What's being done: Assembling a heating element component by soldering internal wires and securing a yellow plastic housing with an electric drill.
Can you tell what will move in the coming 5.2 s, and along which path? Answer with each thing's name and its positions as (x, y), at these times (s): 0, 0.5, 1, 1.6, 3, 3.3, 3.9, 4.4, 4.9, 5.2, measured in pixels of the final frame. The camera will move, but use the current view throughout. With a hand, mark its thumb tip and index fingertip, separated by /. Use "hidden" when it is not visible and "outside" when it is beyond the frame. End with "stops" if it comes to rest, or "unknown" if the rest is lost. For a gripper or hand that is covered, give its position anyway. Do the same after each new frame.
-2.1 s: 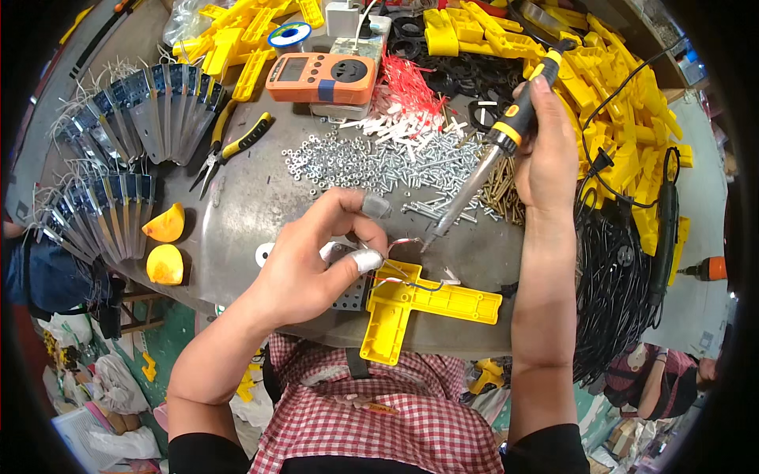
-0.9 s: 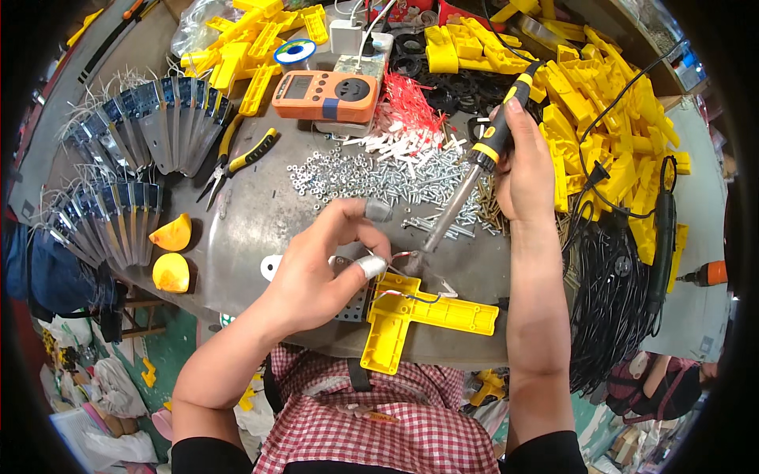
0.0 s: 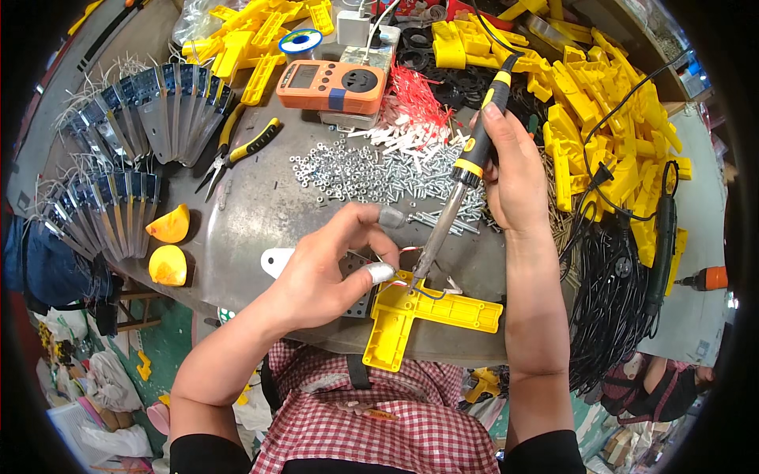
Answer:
yellow and black soldering iron: (472, 161) (471, 161) (534, 119) (492, 40) (481, 41) stops
metal heating plate with yellow housing base: (381, 302) (381, 302) (381, 302) (368, 295) (362, 314) (363, 317) (372, 316) (378, 318) (348, 275) (332, 272)
black power cord with plug: (511, 301) (511, 301) (511, 301) (511, 301) (549, 267) (553, 267) (553, 272) (555, 274) (567, 276) (558, 276)
thin silver solder wire: hidden hidden (234, 178) (250, 196) stops
left hand: (380, 270)/(381, 218) (384, 270)/(383, 220) (298, 235)/(307, 214) (344, 324)/(362, 255) (371, 278)/(372, 265) (367, 276)/(372, 264) (376, 276)/(380, 263) (378, 305)/(377, 290) (371, 323)/(377, 312) (371, 313)/(382, 304)
right hand: (492, 105)/(476, 121) (492, 106)/(475, 124) (557, 97)/(543, 104) (473, 39)/(485, 26) (415, 276)/(414, 265) (415, 285)/(408, 270) (414, 274)/(415, 265) (424, 296)/(424, 285) (409, 270)/(416, 249) (513, 143)/(525, 137)

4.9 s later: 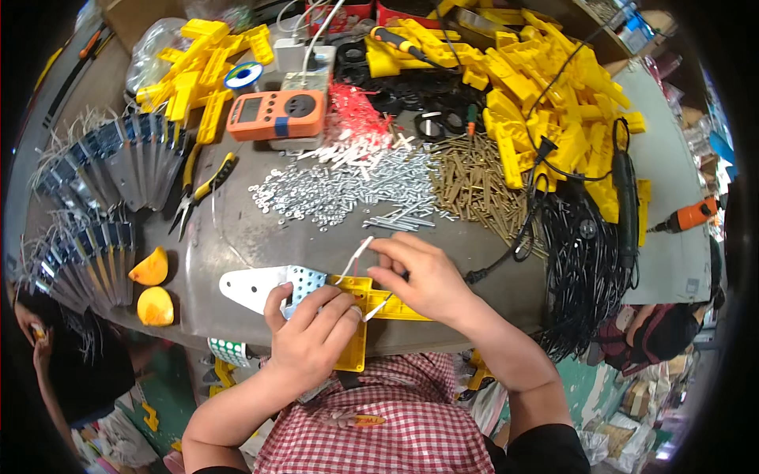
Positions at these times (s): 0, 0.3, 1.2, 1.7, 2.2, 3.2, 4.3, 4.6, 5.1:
metal heating plate with yellow housing base: (318, 284) (301, 285) (288, 288) (325, 293) (331, 292) (317, 283) (323, 280) (319, 277) (313, 283)
green-handled screwdriver: (472, 118) (458, 123) (446, 123) (545, 309) (482, 195) (408, 103) stops
black power cord with plug: (517, 245) (510, 248) (510, 248) (510, 248) (510, 248) (511, 251) (513, 268) (510, 264) (497, 272)
left hand: (349, 325)/(351, 314) (348, 317)/(355, 306) (352, 306)/(369, 279) (356, 351)/(368, 324) (359, 355)/(369, 328) (384, 327)/(383, 270) (366, 329)/(380, 294) (362, 344)/(365, 306) (349, 359)/(349, 317)
right hand: (373, 270)/(376, 250) (453, 136)/(464, 127) (442, 156)/(449, 123) (575, 286)/(505, 334) (408, 274)/(376, 309) (472, 312)/(474, 280) (389, 292)/(386, 274) (385, 288)/(356, 268) (423, 167)/(419, 160)

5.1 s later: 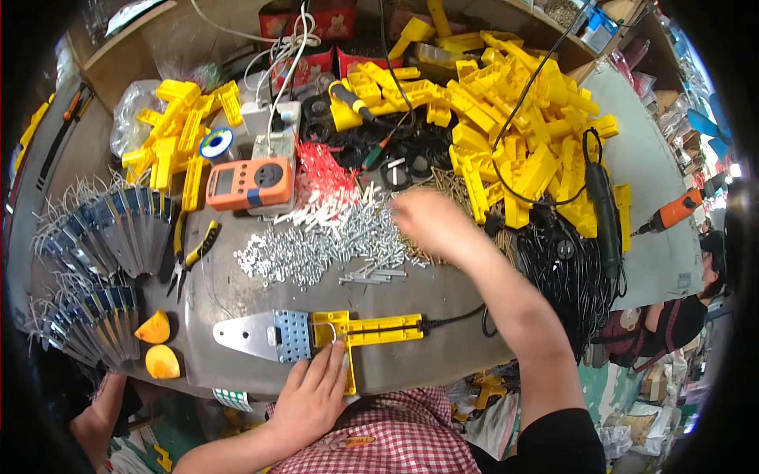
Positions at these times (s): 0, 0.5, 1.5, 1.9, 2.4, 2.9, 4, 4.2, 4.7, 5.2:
metal heating plate with yellow housing base: (304, 334) (297, 337) (310, 327) (319, 328) (326, 330) (330, 326) (260, 353) (268, 347) (301, 330) (301, 330)
yellow plastic housing cover: hidden (378, 88) (494, 283) (485, 307) (455, 340) (364, 336) (353, 332) (362, 327) (338, 345) (338, 345)
left hand: (344, 399)/(339, 363) (331, 389)/(340, 360) (346, 399)/(342, 363) (349, 401)/(348, 363) (349, 404)/(348, 365) (331, 361)/(310, 307) (347, 355)/(337, 313) (361, 346)/(344, 303) (276, 287)/(282, 272) (309, 381)/(308, 363)
right hand: (396, 216)/(392, 209) (376, 104)/(379, 96) (478, 281)/(474, 226) (447, 329)/(445, 278) (430, 340)/(418, 305) (384, 342)/(379, 302) (357, 282)/(359, 269) (359, 254)/(352, 249) (360, 231)/(357, 223) (366, 397)/(359, 392)

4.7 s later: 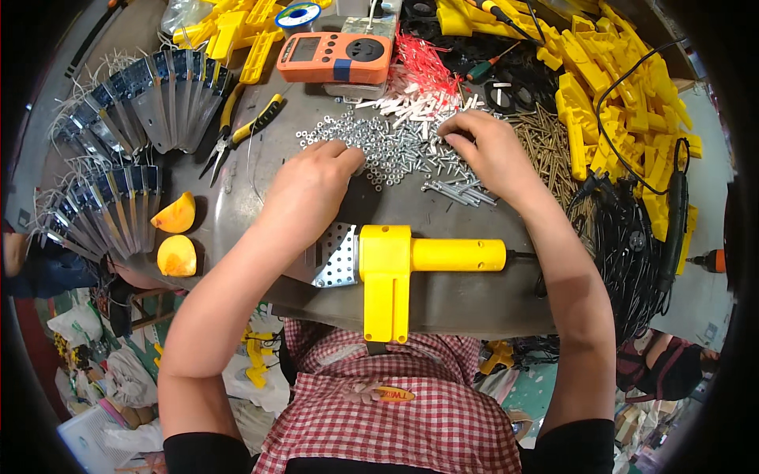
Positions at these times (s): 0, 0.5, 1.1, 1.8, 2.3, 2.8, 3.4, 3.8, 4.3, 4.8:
metal heating plate with yellow housing base: (344, 255) (344, 255) (344, 255) (280, 234) (279, 256) (272, 259) (276, 252) (276, 252) (344, 281) (339, 260)
yellow plastic housing cover: (397, 263) (397, 263) (397, 263) (384, 288) (399, 272) (393, 273) (399, 275) (399, 275) (404, 275) (393, 254)
left hand: (336, 182)/(349, 165) (357, 303)/(365, 280) (358, 348)/(362, 325) (365, 287)/(354, 250) (393, 293)/(377, 232) (391, 293)/(370, 231) (400, 244)/(401, 201) (398, 172)/(415, 156) (472, 252)/(483, 223) (450, 287)/(485, 256)
right hand: (449, 141)/(447, 131) (421, 336)/(414, 327) (412, 330)/(413, 318) (406, 288)/(386, 256) (434, 214)/(430, 206) (394, 252)/(398, 241) (443, 167)/(441, 160) (474, 186)/(476, 174) (477, 301)/(480, 284) (474, 291)/(483, 281)

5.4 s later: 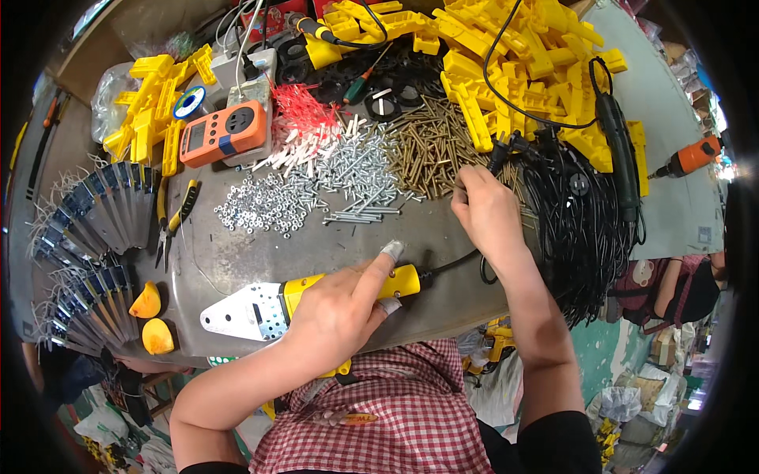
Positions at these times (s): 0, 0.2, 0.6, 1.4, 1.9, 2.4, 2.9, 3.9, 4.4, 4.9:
metal heating plate with yellow housing base: (272, 309) (273, 307) (270, 307) (224, 313) (242, 300) (235, 296) (271, 300) (256, 305) (275, 303) (284, 304)
yellow plastic housing cover: (306, 290) (306, 290) (377, 289) (332, 309) (315, 345) (306, 340) (303, 318) (387, 287) (298, 289) (307, 288)
dark green electric drill: (618, 136) (618, 136) (618, 136) (618, 136) (618, 136) (618, 136) (618, 136) (627, 143) (523, 242) (406, 271)
left hand: (382, 307)/(393, 252) (391, 309)/(396, 252) (378, 278)/(370, 252) (315, 267)/(331, 241) (344, 293)/(354, 279) (331, 292)/(344, 275) (293, 308)/(279, 273) (366, 309)/(377, 268) (383, 305)/(389, 270) (379, 300)/(381, 284)
right hand: (461, 199)/(465, 189) (445, 194)/(449, 186) (369, 203)/(366, 190) (390, 343)/(385, 327) (357, 346)/(344, 322) (334, 352)/(324, 331) (357, 323)/(341, 271) (621, 178)/(638, 146) (508, 259)/(527, 156) (429, 338)/(416, 203)

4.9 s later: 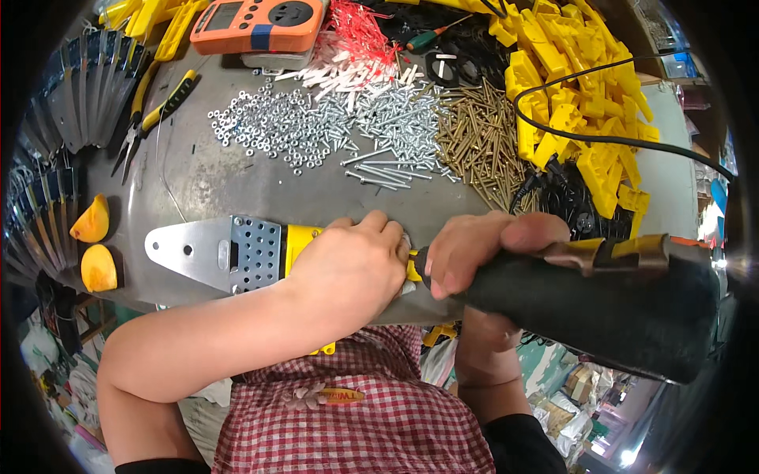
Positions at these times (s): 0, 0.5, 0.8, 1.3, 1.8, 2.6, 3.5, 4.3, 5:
metal heating plate with yellow housing base: (263, 254) (263, 248) (264, 237) (307, 212) (236, 216) (232, 239) (240, 271) (247, 276) (310, 297)
yellow plastic housing cover: (301, 242) (300, 238) (302, 233) (368, 292) (383, 245) (370, 258) (364, 308) (365, 322) (362, 302)
dark green electric drill: (575, 299) (531, 402) (459, 429) outside outside outside hidden (145, 453) (530, 288)
left hand: (380, 274)/(384, 255) (380, 285)/(391, 246) (376, 279)/(395, 245) (425, 240)/(436, 203) (368, 277)/(399, 199) (332, 276)/(383, 222) (334, 314)/(380, 290) (342, 316)/(379, 300) (315, 324)/(331, 243)
right hand: (509, 353)/(525, 204) (533, 358)/(576, 195) (479, 391)/(522, 263) (508, 376)/(536, 259) (471, 419)/(456, 378) (394, 468)/(412, 405) (448, 384)/(484, 203) (425, 394)/(418, 259) (584, 275)/(565, 235)

